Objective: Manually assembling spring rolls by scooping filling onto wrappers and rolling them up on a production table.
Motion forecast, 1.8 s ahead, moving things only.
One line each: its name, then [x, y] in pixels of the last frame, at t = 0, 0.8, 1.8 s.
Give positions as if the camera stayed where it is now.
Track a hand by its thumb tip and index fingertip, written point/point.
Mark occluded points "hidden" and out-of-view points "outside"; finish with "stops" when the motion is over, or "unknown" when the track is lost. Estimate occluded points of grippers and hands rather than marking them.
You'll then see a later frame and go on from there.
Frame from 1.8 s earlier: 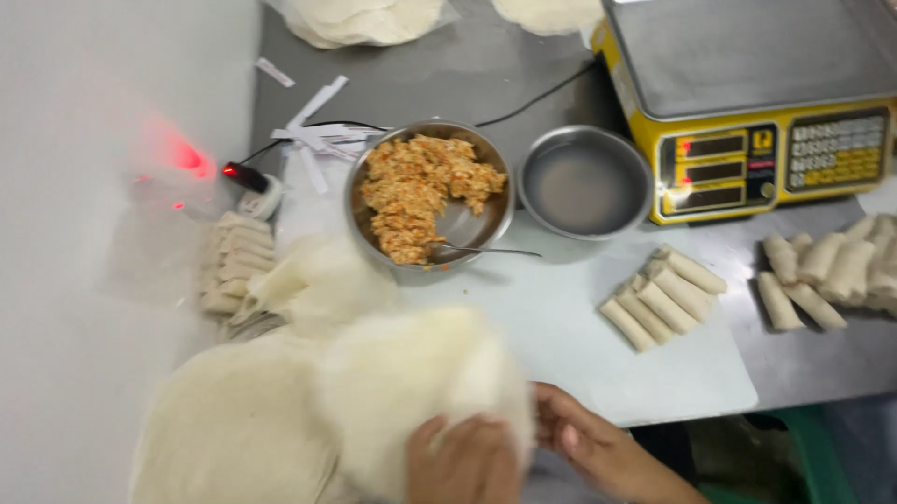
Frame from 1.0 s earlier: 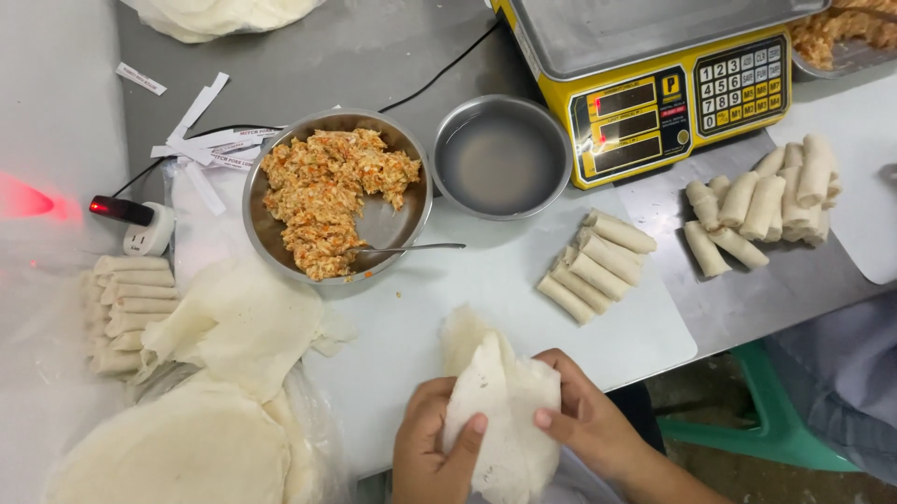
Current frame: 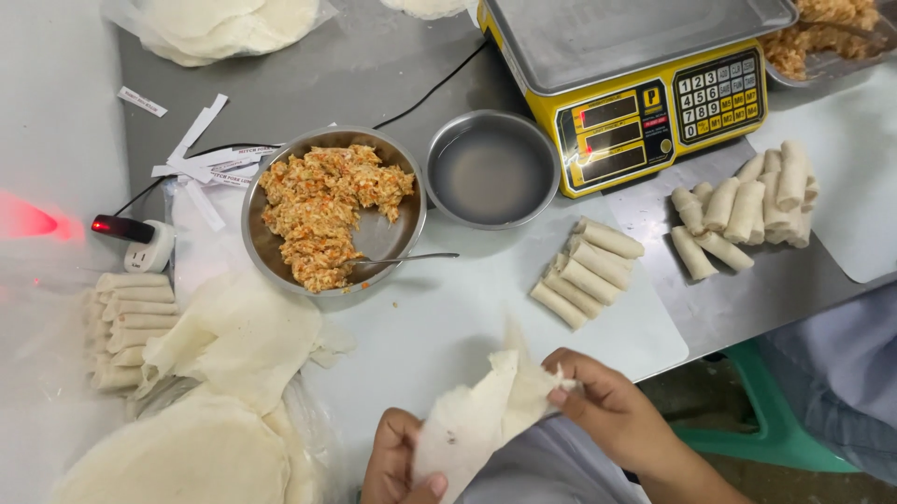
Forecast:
thin round spring roll wrapper: [484, 413] [500, 413] [503, 439]
left hand: [442, 472]/[418, 448] [449, 435]/[445, 449] [492, 424]/[474, 413]
right hand: [552, 386]/[551, 398] [556, 396]/[551, 411] [522, 442]/[546, 433]

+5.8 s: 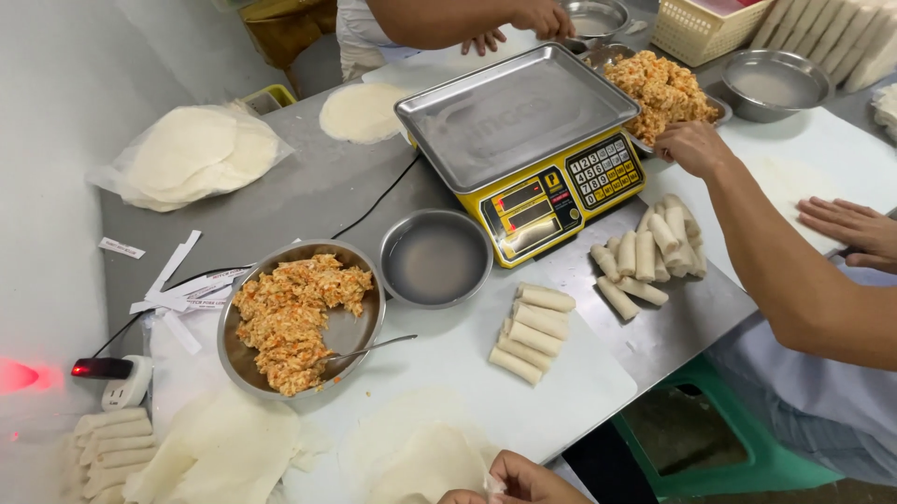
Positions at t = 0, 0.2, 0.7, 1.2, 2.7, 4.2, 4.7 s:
thin round spring roll wrapper: [455, 473] [458, 473] [475, 493] [479, 492] [489, 477] stops
right hand: [487, 494]/[497, 491] [488, 488]/[498, 486] [779, 176]/[786, 180] [621, 392]/[616, 396] outside/[507, 494] outside [544, 459]/[529, 464]

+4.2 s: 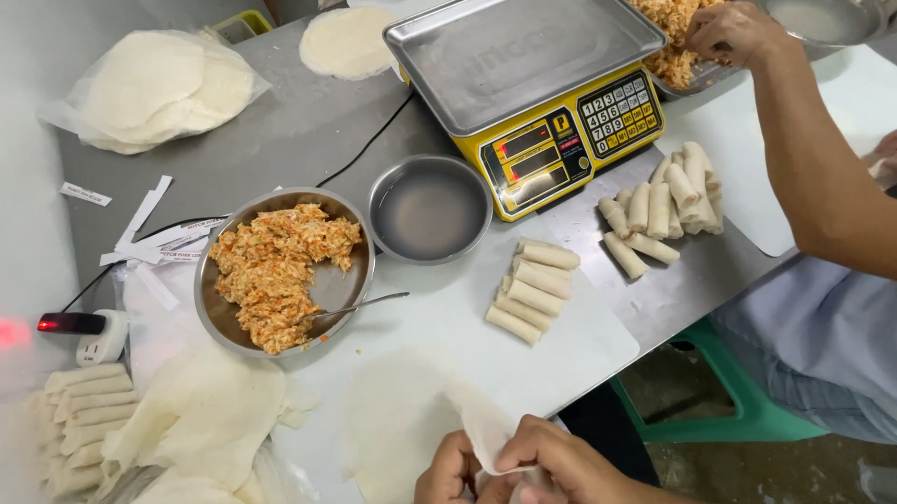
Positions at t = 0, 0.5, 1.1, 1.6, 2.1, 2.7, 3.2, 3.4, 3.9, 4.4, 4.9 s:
thin round spring roll wrapper: [491, 441] [493, 439] [498, 437] [519, 449] [506, 441] [569, 408] [665, 384] [693, 368] [641, 375] [457, 483] [410, 434]
thin round spring roll wrapper: hidden hidden hidden hidden hidden [427, 433] [375, 467] [415, 432] [430, 430] [392, 410] hidden
left hand: [511, 464]/[502, 466] [458, 478]/[457, 463] [498, 468]/[475, 419] [474, 451]/[471, 460] [504, 481]/[481, 464] [374, 453]/[381, 489] [326, 465]/[303, 451] [411, 453]/[417, 457] [377, 394]/[374, 405] [436, 482]/[418, 486] outside
right hand: [524, 481]/[504, 466] [549, 420]/[533, 424] [544, 445]/[511, 447] [558, 414]/[550, 418] [529, 439]/[540, 454] [650, 370]/[634, 381] [752, 341]/[735, 366] [725, 343]/[711, 369] [698, 342]/[697, 381] [514, 423]/[498, 414] [505, 450]/[480, 448]

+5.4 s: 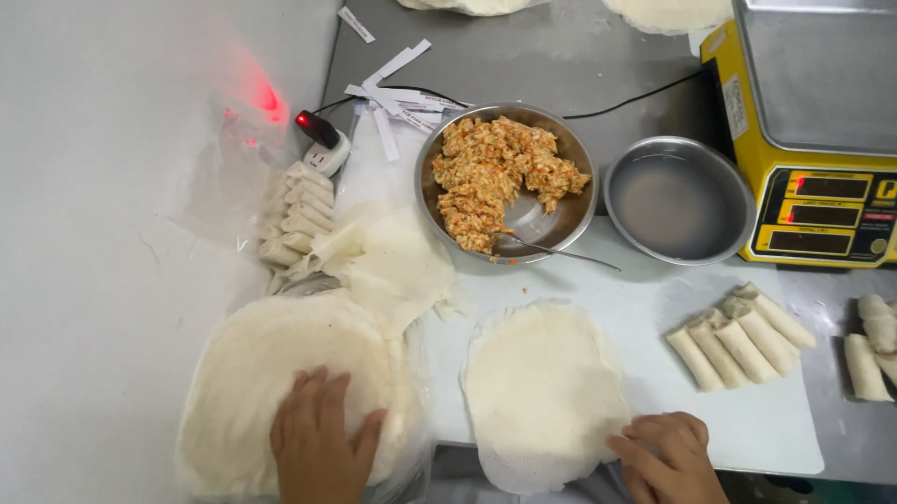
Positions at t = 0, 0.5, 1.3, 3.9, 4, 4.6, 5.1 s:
small bunch of spring roll wrappers: [287, 396] [274, 395] [345, 413] [710, 467] [710, 472] [685, 443] [717, 461]
left hand: [382, 408]/[347, 378] [332, 406]/[327, 400] [466, 454]/[428, 445] unknown
right hand: [630, 450]/[610, 443] [618, 459]/[604, 448] [438, 434]/[438, 417] [772, 466]/[737, 431] [772, 470]/[733, 433] [787, 469]/[774, 453] outside/[681, 499]

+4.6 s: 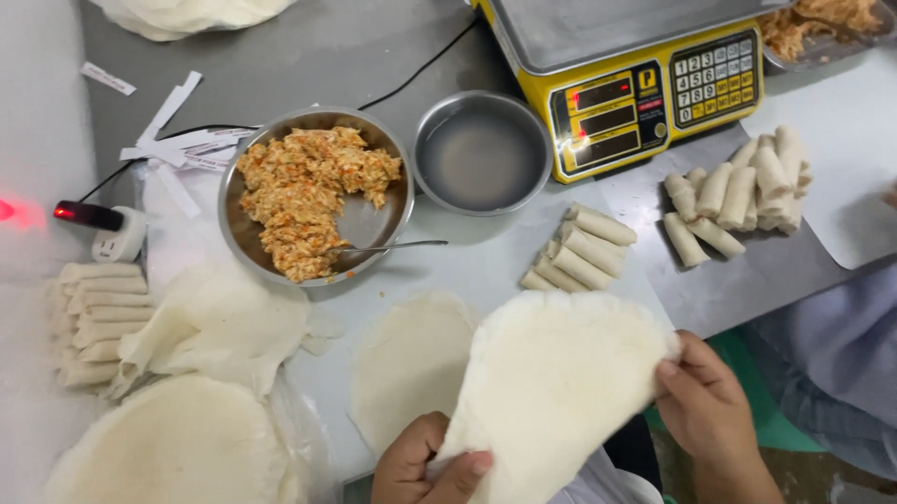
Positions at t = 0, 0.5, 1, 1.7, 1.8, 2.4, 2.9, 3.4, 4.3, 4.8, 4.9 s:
small bunch of spring roll wrappers: [554, 389] [561, 403] [611, 390] [528, 409] [529, 399] [617, 403] [687, 369] [787, 389] [667, 406] [567, 404] [561, 402]
thin round spring roll wrapper: hidden hidden hidden hidden hidden [501, 426] [475, 420] [456, 409] [432, 394] stops
left hand: [487, 451]/[449, 477] [593, 471]/[562, 452] [600, 444]/[618, 450] [486, 416]/[474, 380] [490, 438]/[497, 428] [475, 418]/[467, 429] [385, 432]/[374, 398] unknown
right hand: [661, 361]/[648, 350] [575, 462]/[569, 441] [615, 441]/[606, 401] [649, 459]/[624, 426] [630, 425]/[608, 388] [689, 394]/[670, 373] [810, 378]/[826, 355] [893, 391]/outside [769, 404]/[744, 365] [598, 436]/[569, 362] [598, 435]/[567, 358]

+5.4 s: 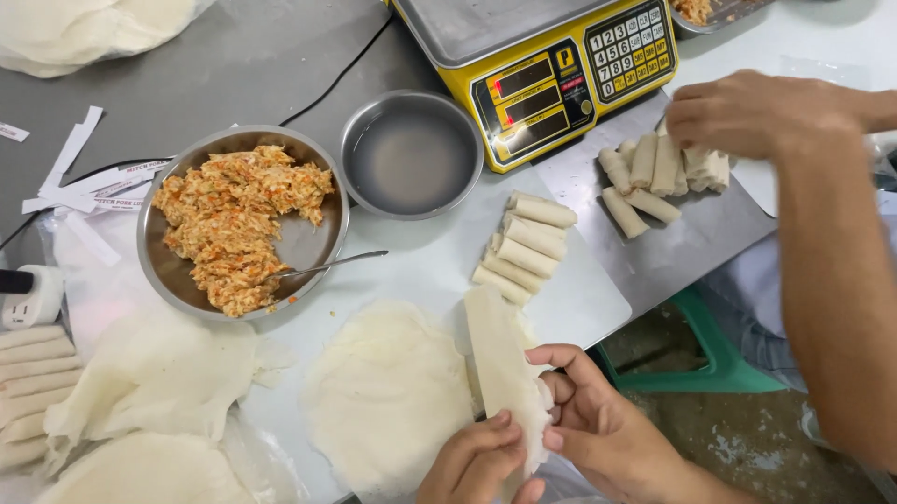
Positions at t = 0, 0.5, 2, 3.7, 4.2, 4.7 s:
small bunch of spring roll wrappers: [507, 385] [504, 391] [494, 390] [504, 363] stops
left hand: [533, 465]/[523, 453] [501, 446]/[506, 454] [480, 437]/[473, 461] [487, 416]/[477, 440] [486, 417]/[480, 440] [490, 417]/[487, 434]
right hand: [541, 430]/[528, 360] [532, 438]/[523, 378] unknown

